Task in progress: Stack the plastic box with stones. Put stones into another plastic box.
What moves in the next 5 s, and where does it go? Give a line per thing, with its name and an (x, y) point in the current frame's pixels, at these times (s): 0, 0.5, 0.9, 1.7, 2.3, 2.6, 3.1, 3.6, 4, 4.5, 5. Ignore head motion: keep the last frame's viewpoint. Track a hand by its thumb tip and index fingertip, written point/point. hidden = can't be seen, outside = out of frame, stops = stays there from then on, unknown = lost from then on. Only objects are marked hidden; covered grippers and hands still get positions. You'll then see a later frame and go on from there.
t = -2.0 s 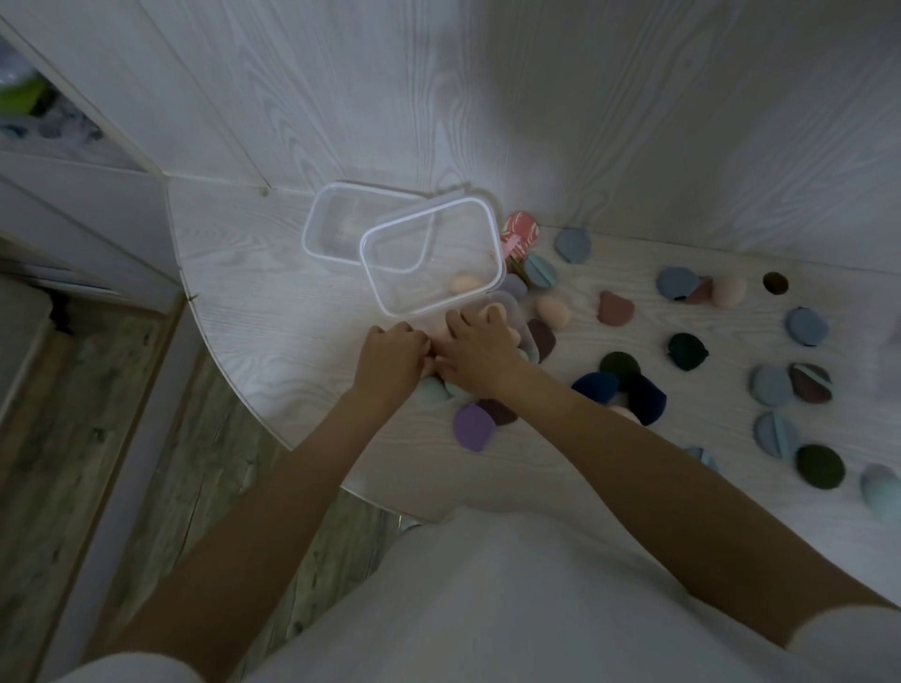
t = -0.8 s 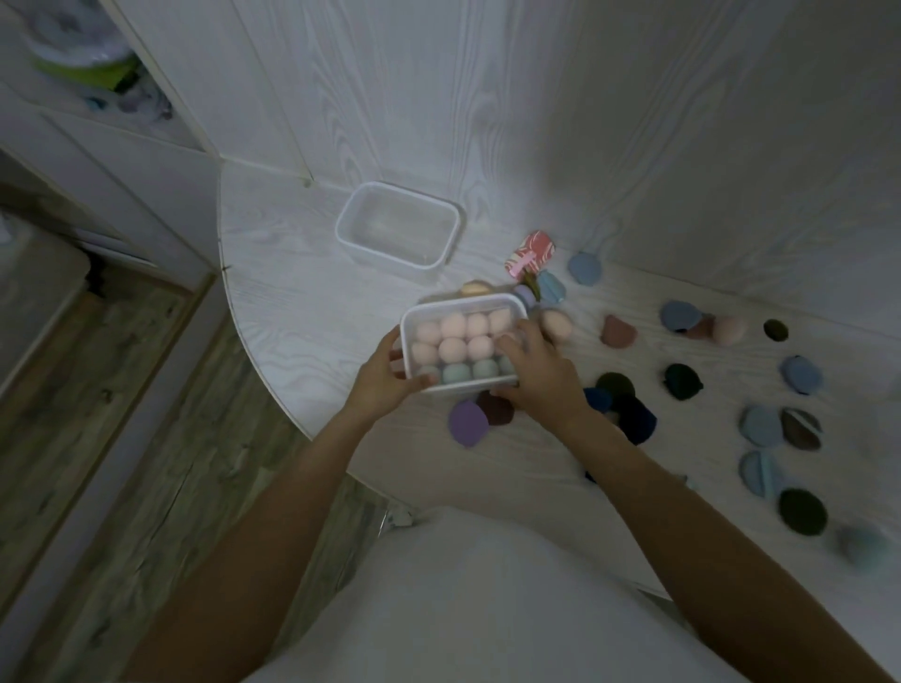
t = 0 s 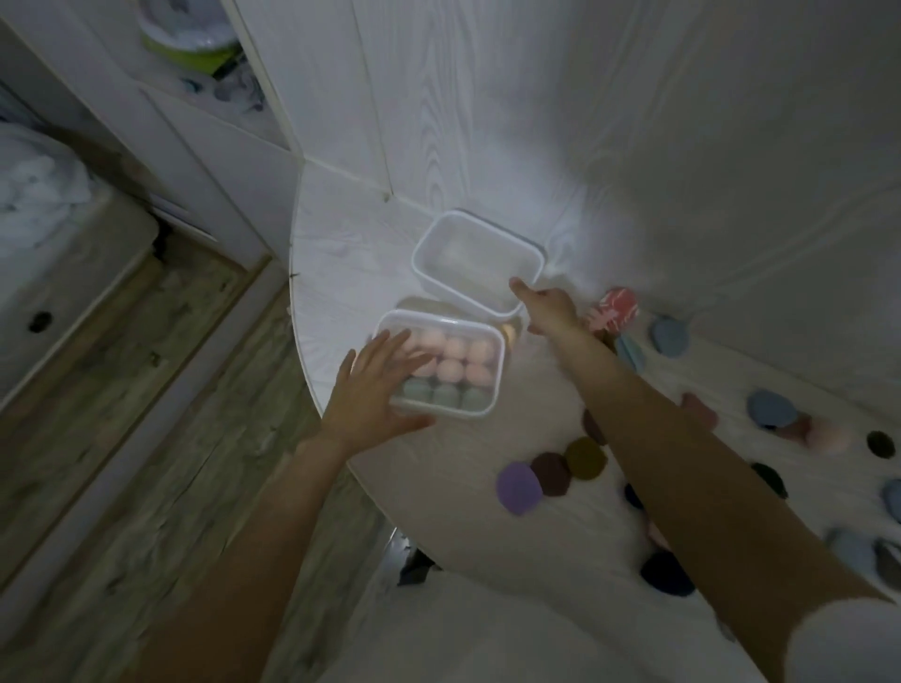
clear plastic box with white-rimmed lid: (441, 365) (473, 302) (468, 291) stops
clear plastic box with white-rimmed lid: (477, 263) (566, 229) (495, 403) (477, 401) (467, 390) (467, 389) (489, 384) stops
pale orange egg-shaped sponge: (508, 334) (508, 334) (508, 334) (508, 334) (508, 334) (508, 334) (573, 315) (457, 395) (480, 369) (460, 415) (453, 407)
left hand: (430, 417)/(426, 348) (467, 347)/(459, 306) (418, 364)/(423, 366) (443, 426)/(416, 424) (404, 435)/(397, 407) (400, 437)/(401, 403) (435, 421)/(422, 392) (433, 408)/(430, 385) (434, 407)/(428, 384) (432, 409)/(427, 391) (438, 407)/(431, 393)
right hand: (512, 280)/(524, 305) (612, 277)/(617, 293) (559, 405)/(559, 409) (500, 466)/(491, 393) (511, 295)/(532, 297) (573, 283)/(572, 278) (568, 319)/(579, 291) (525, 394)/(515, 379) (468, 376)/(491, 360) (455, 401)/(466, 390) (448, 406)/(459, 390)

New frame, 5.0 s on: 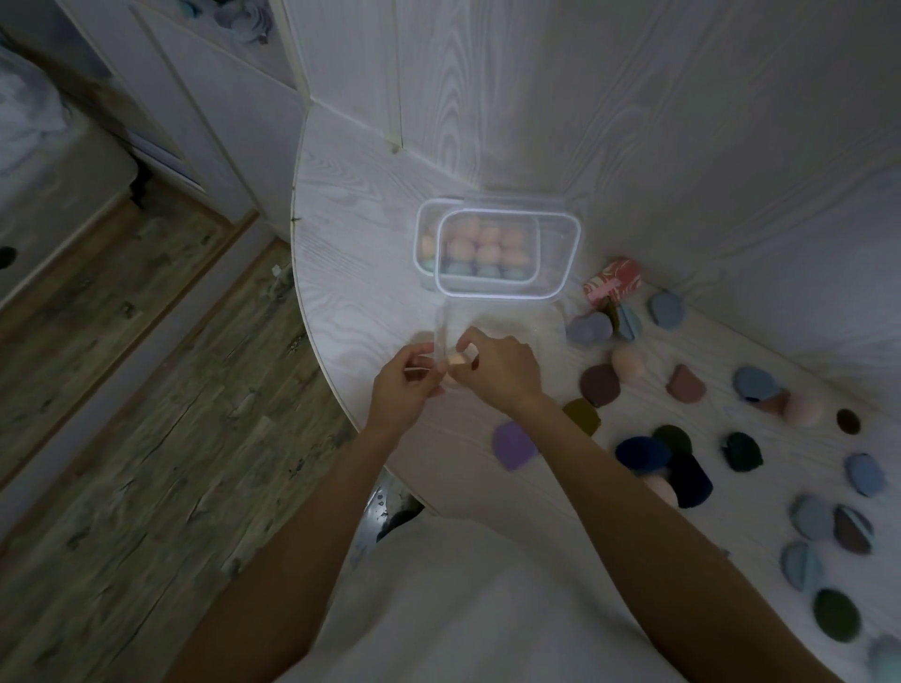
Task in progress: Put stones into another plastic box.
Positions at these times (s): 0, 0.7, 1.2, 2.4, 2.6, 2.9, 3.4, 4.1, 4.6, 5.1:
peach egg-shaped sponge: (628, 362) (633, 374) (630, 369) (488, 369) (485, 372) (482, 370) (491, 369) stops
peach egg-shaped sponge: (660, 489) (660, 489) (660, 489) (660, 489) (660, 489) (660, 489) (660, 489) (660, 489) (702, 477) (665, 414)
navy egg-shaped sponge: (642, 453) (642, 453) (642, 453) (642, 453) (642, 453) (642, 453) (642, 453) (657, 460) (661, 453) (582, 358)
left hand: (443, 359)/(436, 347) (476, 389)/(481, 363) (471, 393)/(465, 377) (462, 390)/(459, 367) (463, 390)/(460, 372) (463, 391)/(459, 373) (483, 368)/(482, 352) (621, 486)/(639, 453) (660, 460)/(652, 434) (573, 372)/(581, 344)
right hand: (453, 359)/(463, 345) (619, 366)/(617, 358) (636, 371)/(652, 360) (501, 363)/(486, 354) (497, 368)/(485, 359) (490, 374)/(482, 356) (517, 350)/(500, 338) (640, 513)/(672, 475) (696, 489)/(713, 484) (654, 416)/(665, 394)

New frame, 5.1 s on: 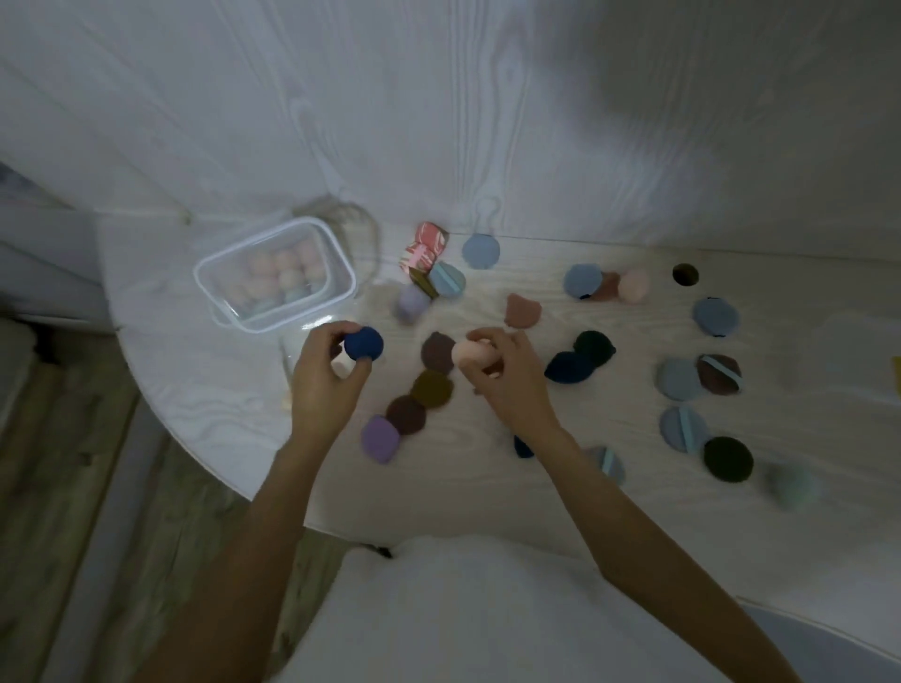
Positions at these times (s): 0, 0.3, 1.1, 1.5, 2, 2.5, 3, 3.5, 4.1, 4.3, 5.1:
peach egg-shaped sponge: (473, 355) (392, 335) (339, 376) (342, 377) (340, 376) (350, 388) stops
peach egg-shaped sponge: (633, 286) (633, 286) (633, 286) (633, 286) (633, 286) (630, 288) (649, 351) (506, 385) (362, 362) (365, 368) hidden
navy egg-shaped sponge: (363, 344) (327, 331) (295, 366) (294, 366) (289, 368) stops
navy egg-shaped sponge: (569, 368) (569, 368) (569, 368) (569, 368) (569, 368) (569, 368) (572, 401) (417, 346) (317, 337) (324, 345) (337, 368)
left hand: (367, 358)/(358, 330) (331, 347)/(321, 322) (295, 375)/(288, 357) (293, 381)/(288, 352) (280, 374)/(284, 348) (489, 338)/(497, 311) (583, 401)/(583, 364) (419, 354)/(406, 328) (306, 349)/(293, 328) (313, 363)/(298, 338) (327, 382)/(320, 358)
right hand: (460, 362)/(467, 337) (392, 348)/(391, 318) (331, 365)/(355, 372) (352, 355)/(363, 369) (345, 350)/(358, 359) (607, 311)/(613, 279) (639, 360)/(650, 333) (483, 392)/(497, 365) (381, 385)/(372, 380) (373, 384)/(372, 371) (372, 389)/(374, 382)

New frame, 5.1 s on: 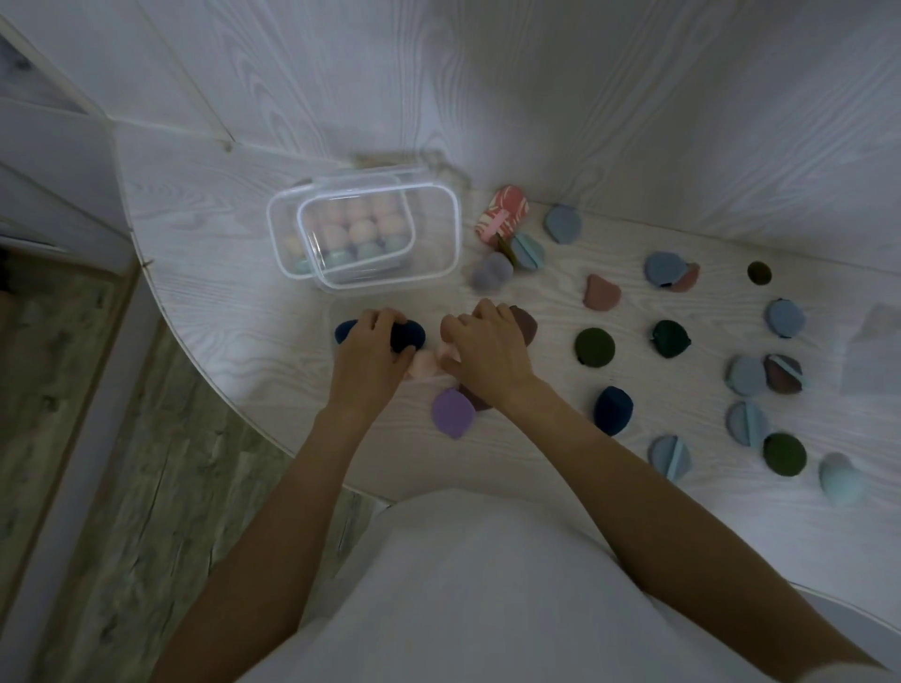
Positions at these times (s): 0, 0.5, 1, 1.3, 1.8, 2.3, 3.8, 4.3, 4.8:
clear plastic box with white-rimmed lid: (398, 327) (398, 327) (398, 327) (398, 327) (398, 327) (404, 322) (408, 350) stops
navy egg-shaped sponge: (346, 332) (346, 332) (346, 332) (346, 332) (366, 339) (378, 334) (376, 351) stops
navy egg-shaped sponge: (612, 410) (612, 410) (614, 412) (614, 419) (478, 323) (425, 318) (436, 356) stops
gray-lavender egg-shaped sponge: (491, 272) (491, 272) (491, 272) (491, 272) (491, 272) (491, 272) (492, 269) (519, 286) (427, 341)
left hand: (408, 350)/(400, 324) (411, 330)/(409, 311) (614, 420)/(618, 381) (622, 417)/(599, 405) (379, 346)/(369, 313) (384, 340)/(391, 319) (437, 405)/(421, 360) (436, 403)/(422, 361) (434, 400)/(415, 359)
right hand: (456, 362)/(463, 355) (466, 340)/(459, 332) (712, 458)/(710, 450) (611, 436)/(615, 394) (480, 344)/(478, 303) (444, 317)/(432, 311) (496, 281)/(484, 277) (515, 299)/(523, 279) (431, 342)/(421, 330)

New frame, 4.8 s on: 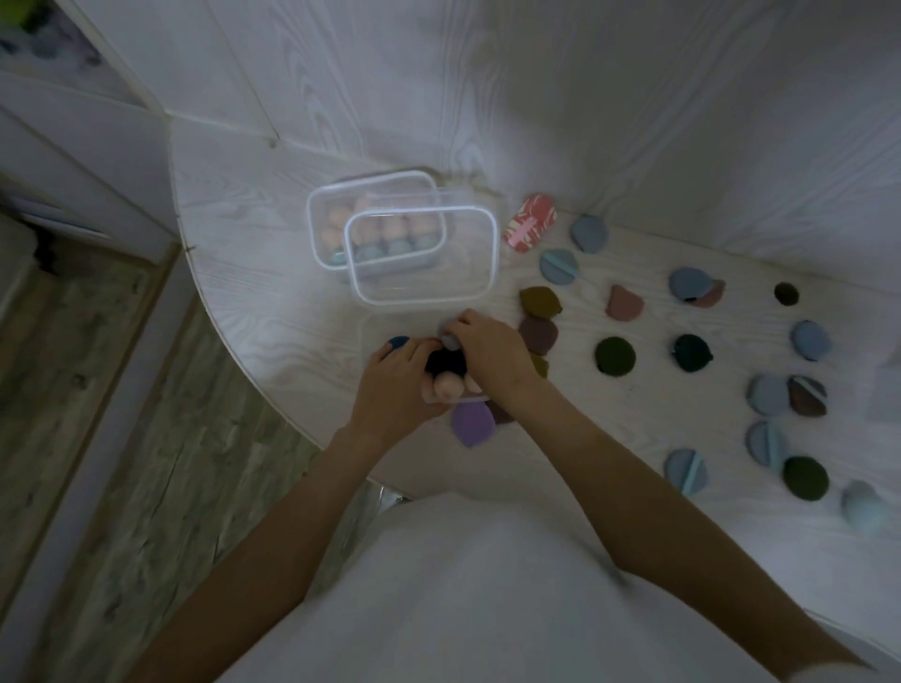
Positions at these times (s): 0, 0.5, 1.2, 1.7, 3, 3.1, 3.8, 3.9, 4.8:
clear plastic box with white-rimmed lid: (427, 342) (432, 335) (425, 329) (425, 329) (436, 331) (441, 333) (440, 337) stops
gray-lavender egg-shaped sponge: (450, 338) (457, 333) (468, 327) stops
mint green egg-shaped sponge: (863, 506) (863, 506) (863, 506) (883, 506) (425, 325) (429, 324) stops
left hand: (456, 394)/(438, 355) (470, 392)/(438, 343) (597, 407)/(601, 389) (655, 467)/(664, 432) (430, 403)/(412, 327) (429, 401)/(408, 340) (388, 320)/(378, 303) (379, 275)/(355, 247) (415, 367)/(383, 304)
right hand: (455, 339)/(447, 327) (459, 317)/(463, 321) (611, 438)/(604, 430) (851, 523)/(853, 486) (437, 327)/(428, 317) (440, 317)/(438, 317) (506, 293)/(508, 294) (507, 267)/(539, 243) (454, 398)/(461, 345)

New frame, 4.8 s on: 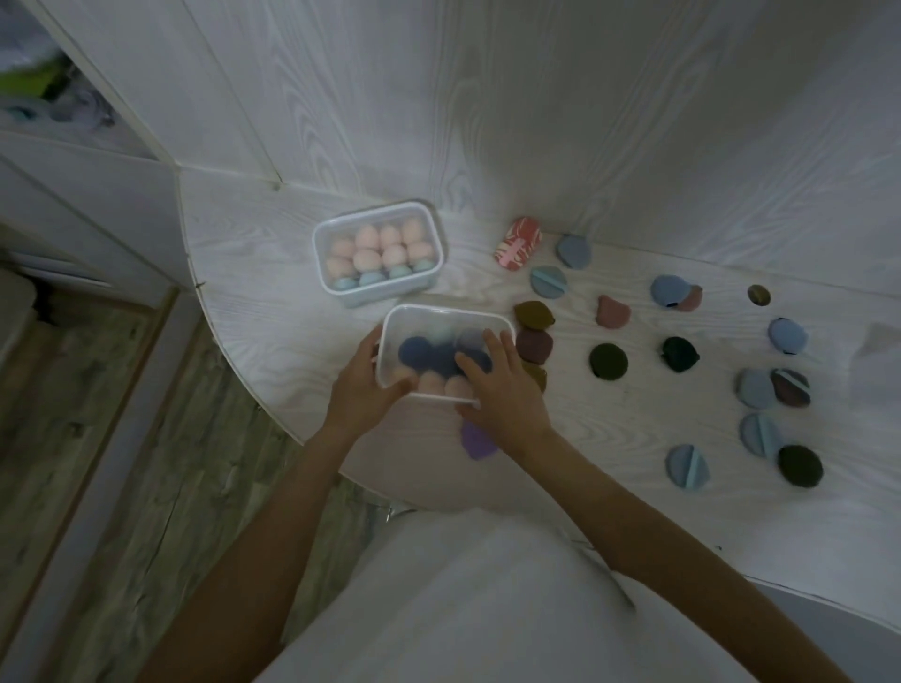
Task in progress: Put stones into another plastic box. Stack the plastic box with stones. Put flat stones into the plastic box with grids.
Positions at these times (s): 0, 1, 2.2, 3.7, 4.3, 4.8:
clear plastic box with white-rimmed lid: (446, 355) (371, 221) stops
clear grid box with yellow handle: (876, 366) (876, 366) (812, 427) (431, 345) (412, 341) (427, 355)
left hand: (421, 380)/(387, 323) (409, 279)/(402, 264) (871, 398)/(842, 398) (426, 345)/(428, 292) (417, 413)/(419, 333) (402, 374)/(414, 319)
right hand: (460, 409)/(463, 358) (491, 294)/(482, 275) outside (470, 369)/(479, 366) (462, 332)/(471, 337) (497, 314)/(510, 346)

